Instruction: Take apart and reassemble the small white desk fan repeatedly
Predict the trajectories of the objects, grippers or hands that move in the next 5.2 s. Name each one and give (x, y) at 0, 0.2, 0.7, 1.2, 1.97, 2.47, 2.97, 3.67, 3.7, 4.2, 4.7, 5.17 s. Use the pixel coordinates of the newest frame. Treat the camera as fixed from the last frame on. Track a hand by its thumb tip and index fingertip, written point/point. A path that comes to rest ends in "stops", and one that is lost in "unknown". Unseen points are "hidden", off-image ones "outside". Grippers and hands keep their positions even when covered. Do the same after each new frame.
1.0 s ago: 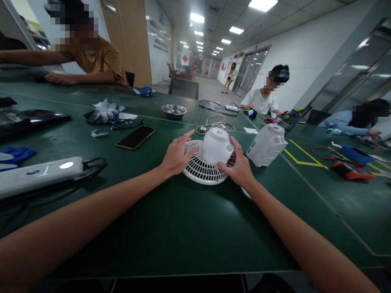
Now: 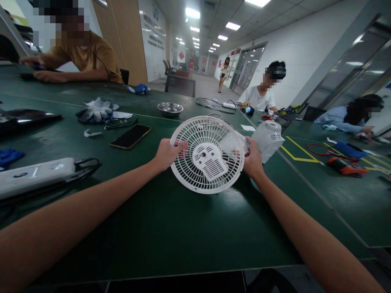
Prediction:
round white fan grille with motor: (207, 155) (202, 153) (201, 152) (201, 153) (202, 152) (202, 152) (202, 149) (205, 156) (206, 157) (197, 162) (197, 165) (197, 166)
small white vented motor cover: (235, 145) (240, 149) (240, 151) hidden hidden (256, 128) (226, 144) (228, 143) (228, 143) (230, 142) (227, 145) (230, 143)
long white plastic fan housing: (268, 140) (268, 140) (264, 139) (248, 135) (274, 140) (272, 145) stops
left hand: (189, 142)/(188, 146) (185, 143)/(184, 146) (185, 142)/(184, 146) (185, 143)/(184, 145) (185, 142)/(184, 145) (185, 142)/(184, 145) (182, 138)/(181, 142) (185, 146)/(187, 145) (186, 149)/(188, 147) (181, 144)/(183, 145) stops
right hand: (234, 150)/(240, 139) (236, 154)/(242, 143) (253, 151)/(273, 143) (240, 146)/(259, 137) (275, 140)/(290, 137) (253, 142)/(270, 133) (227, 151)/(234, 141) (225, 153)/(227, 146) (224, 154)/(228, 145) (212, 166)/(221, 149) (225, 156)/(234, 136) (239, 142)/(232, 144)

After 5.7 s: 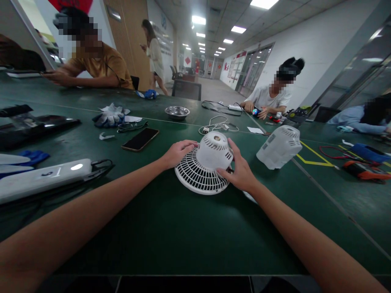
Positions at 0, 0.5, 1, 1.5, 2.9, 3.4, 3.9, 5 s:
round white fan grille with motor: (203, 171) (201, 181) (200, 183) (200, 183) (208, 177) (211, 178) (212, 178) (216, 156)
small white vented motor cover: (214, 151) (216, 156) (215, 156) (216, 158) (217, 156) (217, 157) (219, 158) (238, 148)
left hand: (194, 146)/(199, 146) (207, 169)/(208, 153) unknown
right hand: (218, 169)/(230, 137) (223, 170)/(223, 146) (221, 171)/(222, 150) (218, 174)/(221, 151) (220, 177)/(227, 142) (220, 180)/(225, 143) (216, 178)/(227, 140) (241, 152)/(239, 141)

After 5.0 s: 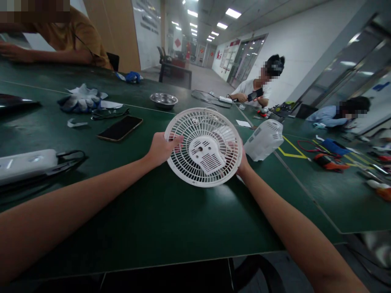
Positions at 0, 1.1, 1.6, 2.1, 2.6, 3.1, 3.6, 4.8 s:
round white fan grille with motor: (203, 147) (196, 146) (195, 145) (195, 145) (197, 145) (198, 141) (197, 151) (190, 161)
small white vented motor cover: (226, 140) (237, 146) hidden hidden (229, 137) (220, 137) hidden (225, 134)
long white plastic fan housing: (265, 140) (279, 122) (261, 131) (269, 133) (265, 139) stops
left hand: (185, 137)/(182, 140) (180, 139)/(179, 140) (180, 139)/(179, 139) (179, 139)/(179, 140) (181, 137)/(179, 138) (177, 131)/(175, 135) (164, 121)/(175, 136) (178, 138)/(176, 137)
right hand: (229, 144)/(228, 133) (264, 132)/(281, 129) (255, 139)/(269, 132) (271, 133)/(286, 129) (228, 143)/(237, 137) (226, 142)/(216, 141) (217, 151)/(221, 139) (234, 139)/(234, 129)

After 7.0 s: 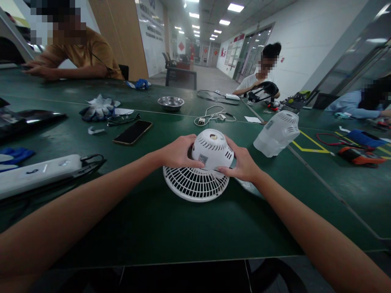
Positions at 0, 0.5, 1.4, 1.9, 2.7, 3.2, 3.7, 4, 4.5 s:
round white fan grille with motor: (196, 177) (197, 177) (209, 167) (209, 166) (208, 155) (216, 139) (211, 146) (203, 143) (203, 144)
small white vented motor cover: (212, 151) (212, 151) (215, 147) (214, 148) (218, 136) (223, 137) (242, 135) (247, 140) (247, 140)
long white plastic fan housing: (277, 134) (277, 134) (277, 134) (277, 134) (277, 134) (277, 134) (277, 134) (283, 129) (286, 123)
left hand: (204, 166)/(209, 145) (204, 168)/(208, 145) (208, 170)/(210, 125) (207, 166)/(212, 131) (201, 146)/(196, 124) (190, 132)/(189, 128) (191, 137)/(191, 141) (187, 138)/(186, 140) (187, 138)/(187, 140)
right hand: (216, 170)/(218, 132) (215, 170)/(218, 131) (219, 170)/(223, 131) (220, 169)/(218, 136) (221, 154)/(231, 124) (237, 140)/(224, 139) (239, 142)/(245, 128) (251, 139)/(259, 126) (272, 133)/(294, 129)

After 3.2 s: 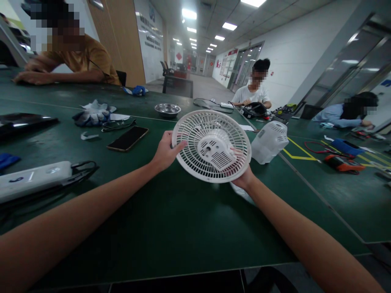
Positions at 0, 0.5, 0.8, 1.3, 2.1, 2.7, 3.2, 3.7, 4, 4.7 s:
round white fan grille with motor: (211, 146) (206, 153) (199, 150) (199, 151) (199, 151) (200, 151) (199, 150) (200, 151) (201, 151) (204, 150)
small white vented motor cover: (218, 145) (236, 143) (241, 148) (241, 148) hidden hidden hidden hidden (229, 143) (227, 144)
long white plastic fan housing: (269, 142) (269, 142) (274, 139) (276, 132) (253, 132) (272, 136) (274, 136) (281, 131) (267, 141) (267, 141)
left hand: (186, 140)/(186, 136) (187, 145)/(187, 148) (183, 145)/(182, 147) (183, 145)/(183, 147) (184, 145)/(183, 147) (183, 146)/(183, 147) (183, 145)/(183, 148) (183, 146)/(183, 148) (184, 144)/(183, 147) (176, 137)/(177, 141)
right hand: (231, 148)/(219, 147) (233, 150)/(239, 136) (245, 147)/(252, 135) (264, 141)/(284, 138) (241, 143)/(253, 141) (264, 146)/(277, 143) (275, 139)/(289, 134) (277, 137)/(308, 130) (227, 149)/(237, 143) (225, 151)/(212, 151)

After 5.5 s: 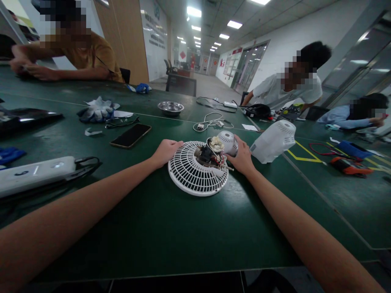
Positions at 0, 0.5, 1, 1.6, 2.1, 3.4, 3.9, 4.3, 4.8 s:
round white fan grille with motor: (199, 168) (198, 167) (198, 175) (197, 178) (197, 179) (205, 174) (204, 170) (205, 156) (210, 152)
small white vented motor cover: (227, 143) (225, 139) (214, 152) (213, 153) (213, 153) (211, 157) (213, 149) (224, 138) (219, 151)
left hand: (185, 143)/(183, 151) (182, 134)/(187, 133) (205, 166)/(203, 149) (205, 168)/(203, 153) (205, 168)/(202, 153) (204, 176)/(210, 137) (207, 165)/(206, 133) (179, 131)/(187, 133) (192, 142)/(191, 144)
right hand: (226, 153)/(234, 135) (235, 146)/(235, 134) (219, 166)/(224, 136) (217, 170)/(219, 140) (217, 168)/(217, 141) (216, 174)/(216, 142) (212, 168)/(222, 134) (224, 155)/(235, 132) (227, 150)/(214, 154)

